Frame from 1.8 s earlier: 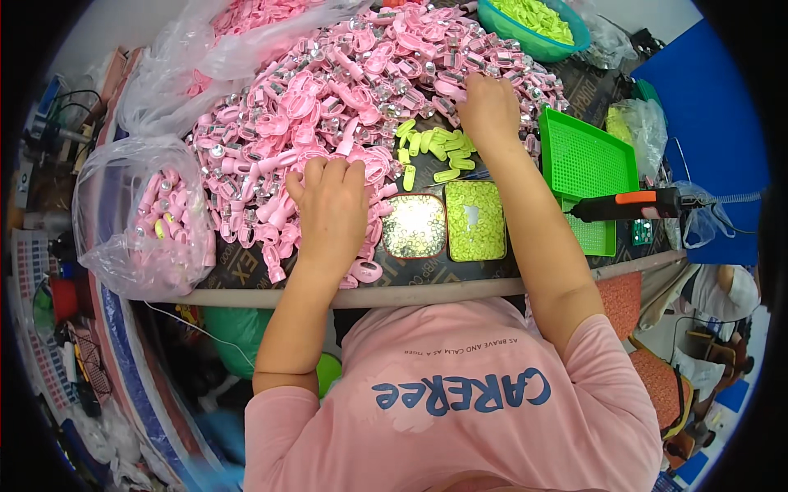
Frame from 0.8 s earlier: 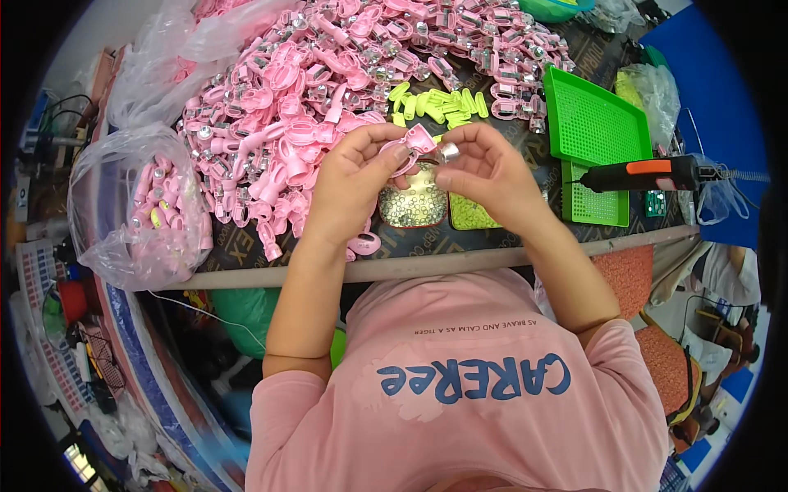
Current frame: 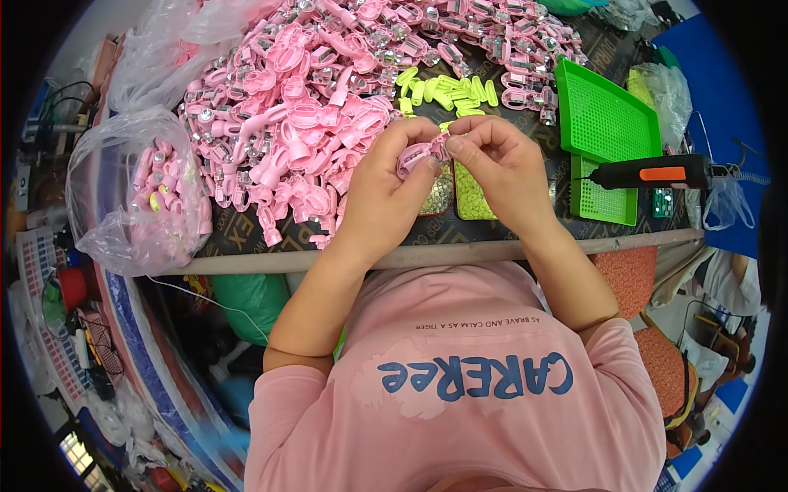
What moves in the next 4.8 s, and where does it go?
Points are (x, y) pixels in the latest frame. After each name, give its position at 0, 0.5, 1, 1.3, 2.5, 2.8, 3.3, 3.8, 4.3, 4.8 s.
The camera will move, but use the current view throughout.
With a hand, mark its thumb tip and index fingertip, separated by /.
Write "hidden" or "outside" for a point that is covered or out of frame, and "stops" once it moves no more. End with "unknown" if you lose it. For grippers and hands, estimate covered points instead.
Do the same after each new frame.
pink casing half with silver insert: (421, 154) (432, 154) (440, 145) (443, 146) (431, 153) (423, 151) (407, 145) (418, 144) (416, 146) (412, 151)
left hand: (428, 162)/(433, 133) (438, 162)/(436, 138) (435, 161)/(434, 147) (432, 159)/(435, 148) (437, 168)/(433, 140) (428, 158)/(427, 138) (401, 152)/(402, 133) (398, 150)/(407, 131) stops
right hand: (450, 146)/(457, 150) (461, 132)/(456, 138) (465, 142)/(453, 140) (463, 145)/(457, 141) (447, 155)/(456, 150) (457, 151)/(463, 137) (488, 171)/(481, 171) (476, 156)/(473, 146) (444, 157)/(438, 149) (442, 156)/(435, 147)

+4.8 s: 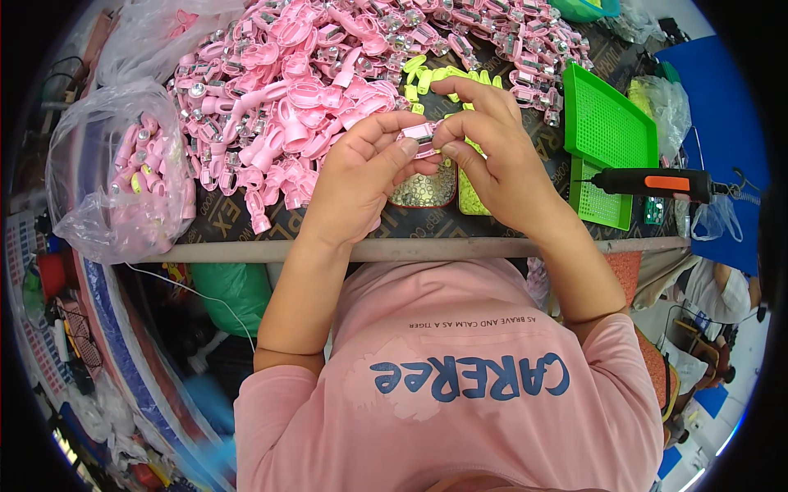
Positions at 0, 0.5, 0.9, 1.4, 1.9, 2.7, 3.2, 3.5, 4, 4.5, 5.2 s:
pink casing half with silver insert: (421, 139) (404, 132) (364, 137) (365, 153) (377, 132) (410, 134) (411, 146) (412, 145) (410, 130) (417, 130) (473, 120)
pink casing cover with slot: hidden hidden hidden (421, 34) (379, 30) (424, 95) (411, 130) (412, 132) (410, 119) (417, 122) (474, 110)
tiny lime green switch button: hidden hidden (371, 146) (371, 164) (384, 142) (416, 147) (416, 143) (416, 141) (416, 137) (425, 138) (482, 125)
left hand: (408, 140)/(420, 119) (386, 134)/(401, 112) (356, 153)/(356, 119) (363, 180)/(356, 136) (378, 156)/(369, 115) (407, 159)/(405, 111) (410, 164)/(396, 105) (406, 161)/(395, 101) (397, 134)/(398, 91) (401, 131)/(404, 91) (422, 186)/(421, 183)
right hand: (452, 147)/(446, 137) (440, 162)/(421, 136) (444, 105)/(433, 87) (408, 40)/(404, 24) (395, 18)/(389, 1) (439, 108)/(429, 81) (434, 150)/(430, 108) (433, 156)/(428, 116) (430, 153)/(420, 101) (428, 153)/(421, 102) (479, 147)/(476, 93)

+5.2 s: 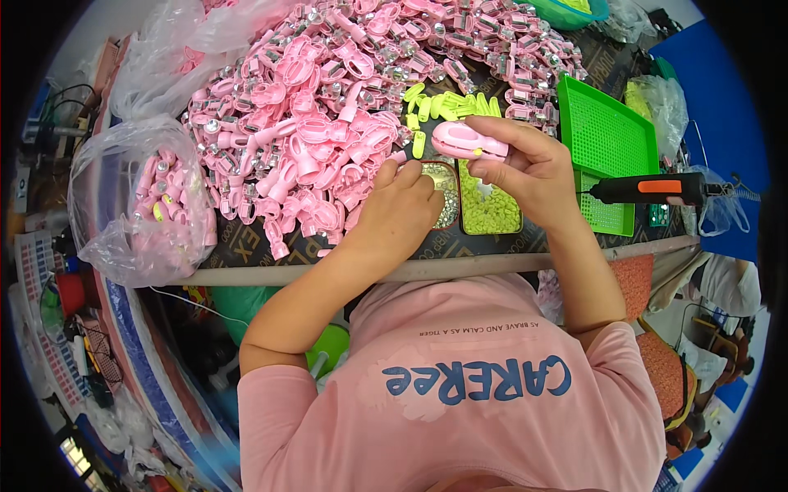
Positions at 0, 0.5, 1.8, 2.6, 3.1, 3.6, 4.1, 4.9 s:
pink casing half with silver insert: (468, 148) (460, 157) (454, 153) (459, 198) (400, 141) (429, 167) (442, 178) (512, 196)
pink casing cover with slot: (468, 138) (461, 149) (455, 145) (459, 198) (400, 141) (429, 167) (442, 178) (512, 196)
lime green oval battery cover: hidden hidden hidden hidden (440, 116) (435, 172) (443, 181) hidden
tiny lime green switch button: (477, 151) (467, 161) (459, 155) hidden hidden hidden hidden hidden
left hand: (428, 209)/(427, 206) (407, 157)/(409, 149) (433, 170)/(441, 119) (459, 200)/(461, 194) (377, 131)/(410, 133) (421, 140)/(441, 140) (426, 152)/(444, 157) (506, 189)/(501, 179)
right hand: (475, 172)/(469, 121) (469, 175)/(459, 130) (463, 169)/(462, 123) (468, 177)/(475, 169) (450, 121)/(447, 112) (458, 184)/(449, 171) (463, 195)/(450, 185) (531, 217)/(542, 194)

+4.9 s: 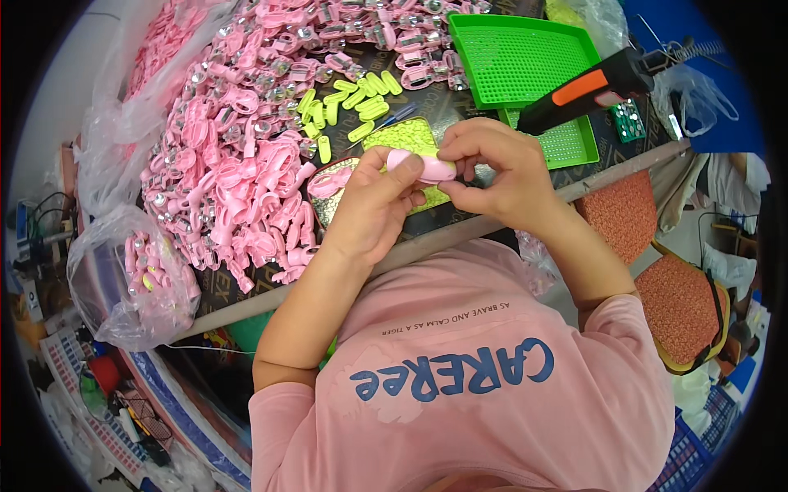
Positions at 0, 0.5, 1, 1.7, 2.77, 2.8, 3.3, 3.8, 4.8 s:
pink casing half with silver insert: (420, 167) (445, 176) (489, 175) (489, 174) (487, 172) (487, 172) (489, 171) (495, 178) (481, 175)
pink casing cover with slot: (420, 167) (445, 176) (489, 175) (489, 174) (487, 172) (487, 172) (489, 171) (495, 178) (481, 175)
black and orange electric screwdriver: (586, 91) (586, 91) (627, 105) (613, 109) (615, 144) (615, 144) (614, 160) (637, 55) (531, 7)
left hand: (411, 162)/(408, 152) (445, 186)/(446, 159) (489, 183)/(488, 167) (491, 181)/(486, 168) (489, 181)/(484, 167) (489, 181)/(484, 167) (489, 180)/(486, 165) (493, 189)/(495, 172) (484, 187)/(495, 176)
right hand: (450, 182)/(448, 154) (597, 128)/(635, 100) (566, 100)/(583, 92) (560, 100)/(573, 95) (542, 144)/(562, 141) (540, 145)/(561, 140) (530, 158)/(553, 143) (594, 30)/(601, 40) outside

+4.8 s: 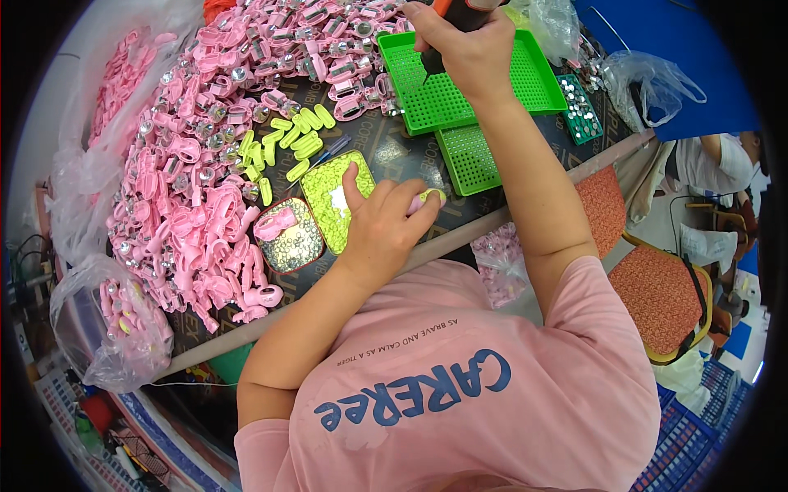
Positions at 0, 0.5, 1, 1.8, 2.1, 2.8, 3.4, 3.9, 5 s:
pink casing half with silver insert: (421, 202) (423, 210) (424, 208) (421, 211) (422, 210) (401, 196) (262, 210) hidden hidden
pink casing cover with slot: (421, 202) (423, 210) (424, 208) (421, 211) (422, 210) (401, 196) (262, 210) hidden hidden
black and orange electric screwdriver: (453, 18) (496, 24) (471, 113) (442, 121) (451, 126) (502, 91) (500, 113) stops
lime green oval battery cover: (432, 196) (432, 202) (429, 198) (427, 199) (425, 201) (411, 179) (262, 191) hidden hidden
left hand: (426, 213)/(435, 202) (417, 225)/(435, 208) (420, 224)/(435, 204) (420, 224)/(435, 206) (420, 228)/(434, 210) (391, 220)/(395, 187) (263, 233)/(242, 196) (108, 317)/(99, 315) (273, 243)/(260, 225)
right hand: (405, 9)/(426, 9) outside/(464, 12) (411, 143)/(426, 132) (390, 158)/(408, 144) (395, 166)/(410, 150) (447, 121)/(459, 96) (486, 205)/(495, 176) (365, 265)/(350, 231) (305, 61)/(294, 50)

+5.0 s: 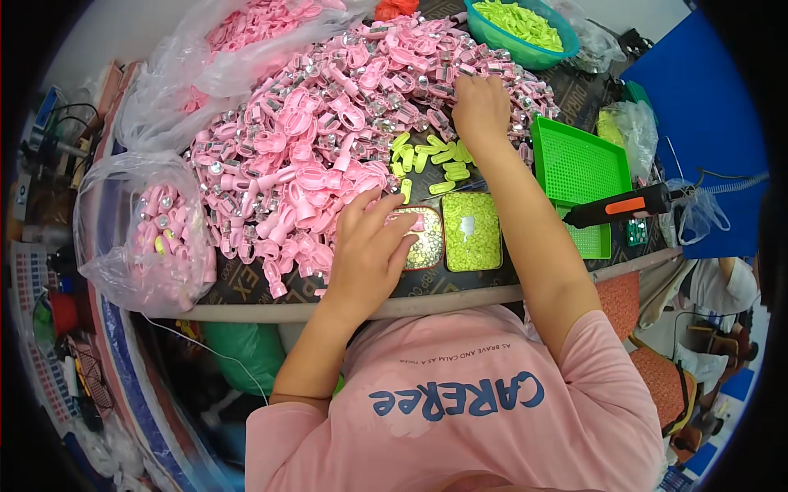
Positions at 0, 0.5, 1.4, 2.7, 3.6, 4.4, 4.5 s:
pink casing half with silver insert: hidden (414, 187) (420, 217) (430, 222) (419, 227) (418, 219) (416, 221)
left hand: (405, 237)/(408, 216) (397, 174)/(401, 160) (412, 215)/(420, 198) (424, 220)/(433, 205) (418, 218)/(426, 207) (409, 215)/(417, 205) (407, 214)/(414, 203)
right hand: (465, 101)/(460, 87) (444, 183)/(434, 166) (467, 226)/(460, 214) (456, 228)/(456, 217) (438, 237)/(437, 229) (436, 238)/(430, 229) (438, 237)/(428, 228)

